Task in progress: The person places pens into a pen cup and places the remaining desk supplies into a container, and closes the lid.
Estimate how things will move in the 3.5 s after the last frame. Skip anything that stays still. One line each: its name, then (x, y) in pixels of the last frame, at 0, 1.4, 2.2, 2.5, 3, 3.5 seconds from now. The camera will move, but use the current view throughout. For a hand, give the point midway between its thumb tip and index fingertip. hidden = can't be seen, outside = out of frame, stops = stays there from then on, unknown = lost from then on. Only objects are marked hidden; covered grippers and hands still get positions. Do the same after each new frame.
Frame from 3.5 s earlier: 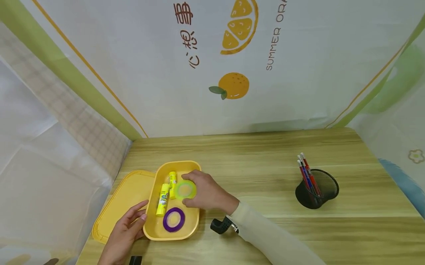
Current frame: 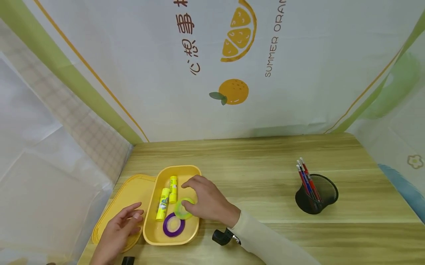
left hand: (137, 208) (100, 209) (98, 218) (99, 221) (98, 223) (96, 223)
right hand: (178, 197) (191, 211) stops

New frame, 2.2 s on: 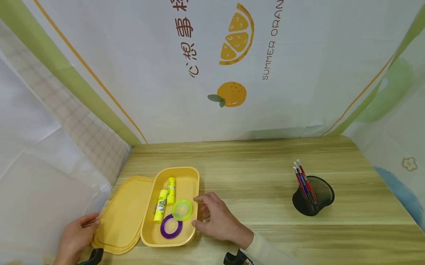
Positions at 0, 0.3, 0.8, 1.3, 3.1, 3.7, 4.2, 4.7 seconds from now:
yellow container lid: (124, 214) (124, 214) (124, 213) (123, 212) hidden (132, 196) (140, 193) (150, 192)
right hand: (189, 212) (189, 212) (189, 212) (189, 213) (191, 208) (189, 200) (184, 193) (172, 189)

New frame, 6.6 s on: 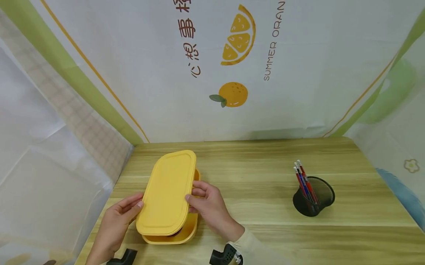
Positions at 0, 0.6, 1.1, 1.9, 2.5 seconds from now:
yellow container lid: (167, 193) (169, 197) (170, 202) (172, 204) (173, 205)
left hand: (139, 197) (142, 202) (143, 206) (146, 209) (146, 210)
right hand: (183, 190) (189, 195) (191, 200) stops

